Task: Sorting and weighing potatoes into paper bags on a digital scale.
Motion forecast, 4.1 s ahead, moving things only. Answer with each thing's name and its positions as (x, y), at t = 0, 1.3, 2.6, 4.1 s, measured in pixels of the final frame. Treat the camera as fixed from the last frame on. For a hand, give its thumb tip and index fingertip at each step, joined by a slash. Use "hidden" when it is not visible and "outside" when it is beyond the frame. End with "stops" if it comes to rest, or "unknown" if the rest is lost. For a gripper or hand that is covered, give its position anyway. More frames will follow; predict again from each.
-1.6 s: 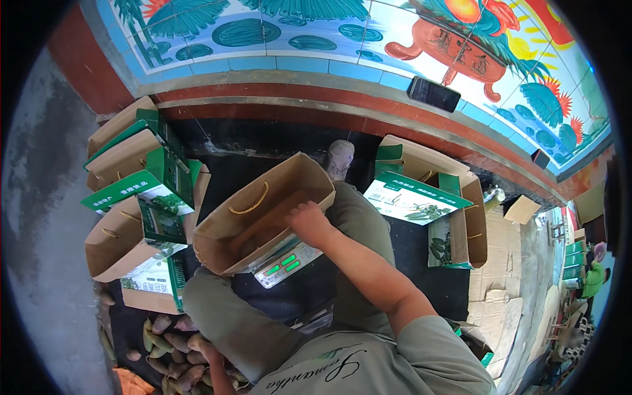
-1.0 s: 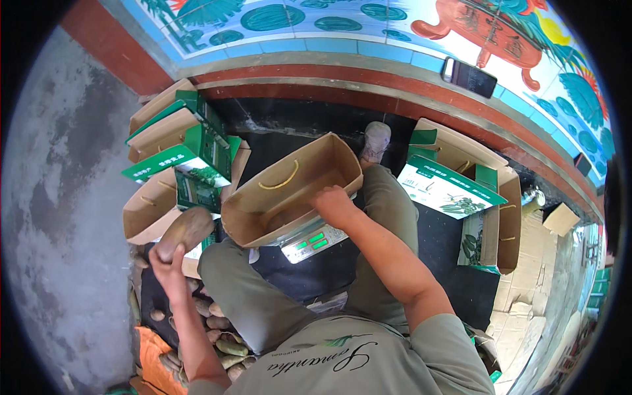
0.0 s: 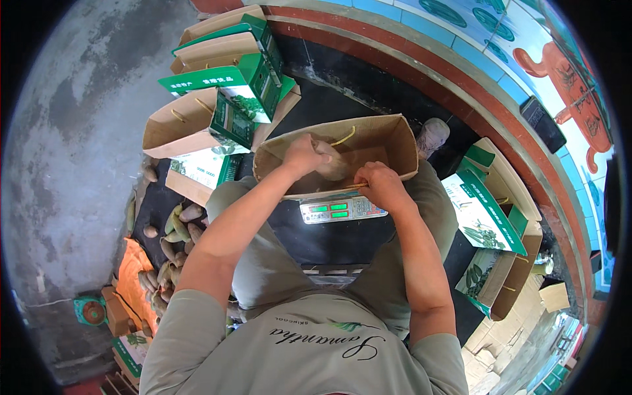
large brown potato: (330, 162) (349, 157) stops
green oblong potato: hidden hidden (217, 297) (326, 163)
left hand: (330, 159)/(315, 143) (240, 281)/(235, 275) (204, 285)/(198, 285) (217, 168)/(218, 155)
right hand: (367, 188)/(364, 184) (372, 179)/(367, 168) (365, 183)/(364, 174) (356, 183)/(357, 176)

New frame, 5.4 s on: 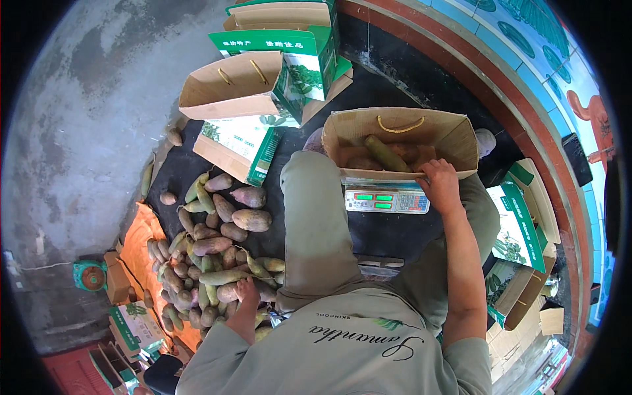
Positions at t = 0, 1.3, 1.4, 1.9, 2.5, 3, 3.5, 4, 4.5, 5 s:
large purplish potato: hidden (243, 258) (237, 238) (294, 122) (407, 148) (409, 155) stops
left hand: (254, 291)/(251, 280) (244, 264)/(231, 259) (234, 244)/(223, 242) (273, 139)/(261, 125) (401, 143)/(388, 127) (267, 154)/(265, 145) (266, 284)/(262, 274) unknown
right hand: (423, 181)/(425, 173) (420, 179)/(421, 171) (425, 177)/(426, 169) (436, 169)/(437, 170) (424, 186)/(426, 184) (423, 185)/(428, 184) (426, 196)/(430, 194) (420, 208)/(423, 206) (420, 217)/(423, 213) (422, 220)/(425, 217)

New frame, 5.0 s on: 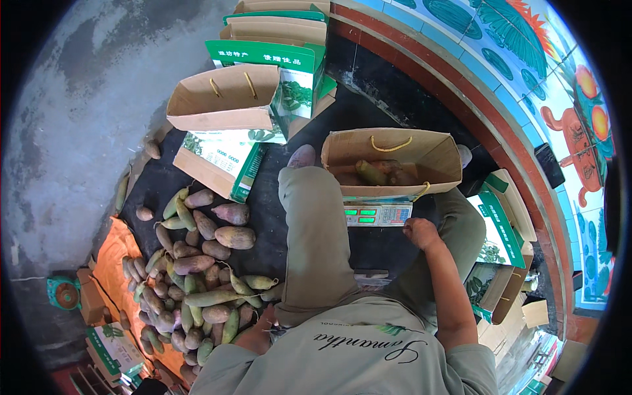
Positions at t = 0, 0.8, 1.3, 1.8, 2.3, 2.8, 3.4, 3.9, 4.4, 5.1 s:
long brown potato: hidden hidden (224, 249) (312, 140) (410, 163) stops
slender green potato: hidden hidden hidden hidden hidden hidden hidden hidden (197, 294) (223, 143)
right hand: (407, 232)/(410, 229) (404, 231)/(406, 227) (409, 205)/(410, 195) (403, 202)/(410, 184) (403, 203)/(409, 187) (411, 202)/(416, 183) (422, 199)/(425, 180) (413, 206)/(418, 186) (401, 202)/(409, 183) (399, 204)/(407, 184)

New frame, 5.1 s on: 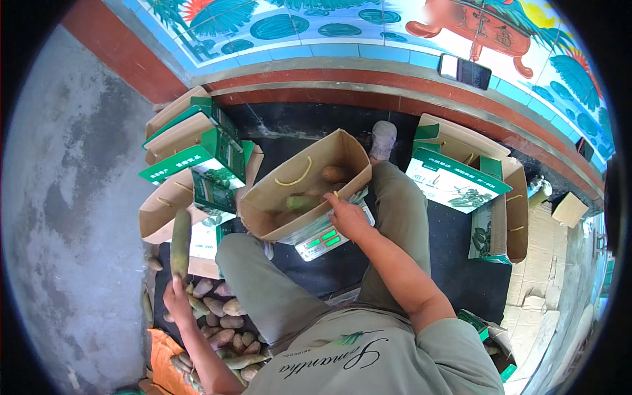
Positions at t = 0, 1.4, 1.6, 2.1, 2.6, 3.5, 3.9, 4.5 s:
slender green potato: (181, 244) (274, 218) stops
long green potato with root tail: (234, 361) (234, 361) (234, 361) (234, 361) (235, 362) (229, 327) (186, 246) (308, 191)
left hand: (178, 276)/(186, 283) (227, 289)/(223, 288) (262, 321)/(257, 320) (296, 357)/(292, 350) (276, 359)/(273, 355) (217, 327)/(212, 331) (160, 273)/(162, 270) (238, 206)/(225, 200)
right hand: (335, 218)/(331, 197) (343, 215)/(335, 192) (345, 212)/(336, 190) (355, 201)/(347, 181) (357, 201)/(347, 182) (345, 210)/(338, 191) (341, 212)/(334, 194) (339, 213)/(333, 196)

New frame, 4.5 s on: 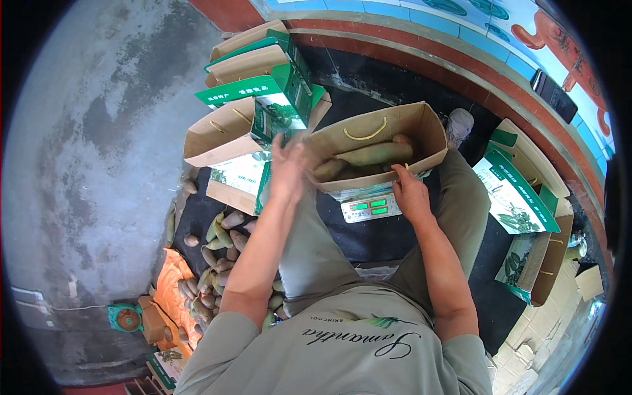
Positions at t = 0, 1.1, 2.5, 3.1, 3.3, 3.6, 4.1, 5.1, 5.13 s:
small reddish-brown potato: (257, 295) (257, 295) (257, 295) (262, 296) (263, 298) (269, 303) (261, 283) (373, 168) (373, 168)
left hand: (300, 146)/(285, 137) (300, 320)/(295, 311) (269, 313)/(266, 310) (282, 303)/(274, 290) (278, 295)/(276, 289) (276, 300)/(273, 295) (261, 278)/(248, 272) (258, 193)/(252, 179) (252, 199)/(247, 186)
right hand: (399, 185)/(398, 165) (407, 186)/(403, 162) (493, 166)/(492, 160) (480, 173)/(485, 161) (480, 178)/(489, 162) (471, 179)/(485, 165) (464, 177)/(475, 167) (451, 164)/(458, 158) (450, 163)/(457, 157)

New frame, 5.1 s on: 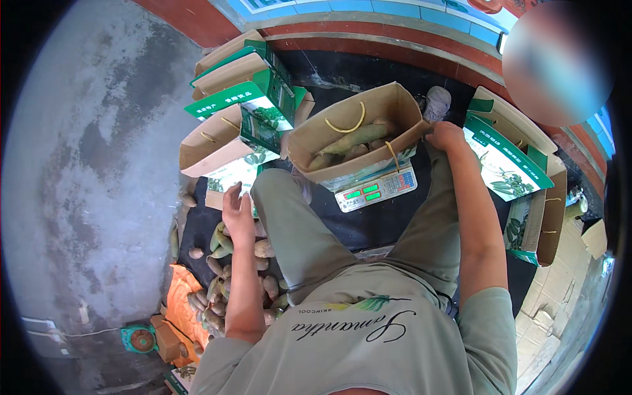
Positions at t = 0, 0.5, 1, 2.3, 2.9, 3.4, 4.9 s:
left hand: (247, 195)/(240, 184) (237, 254)/(233, 250) (243, 244)/(238, 240) (258, 271)/(246, 262) (249, 251)/(232, 246) (281, 203)/(261, 190) (278, 204)/(261, 191)
right hand: (430, 138)/(437, 131) (415, 130)/(422, 125) (424, 130)/(430, 128) (442, 238)/(456, 208) (430, 221)/(430, 195) (438, 223)/(442, 196) (524, 247)/(533, 244)

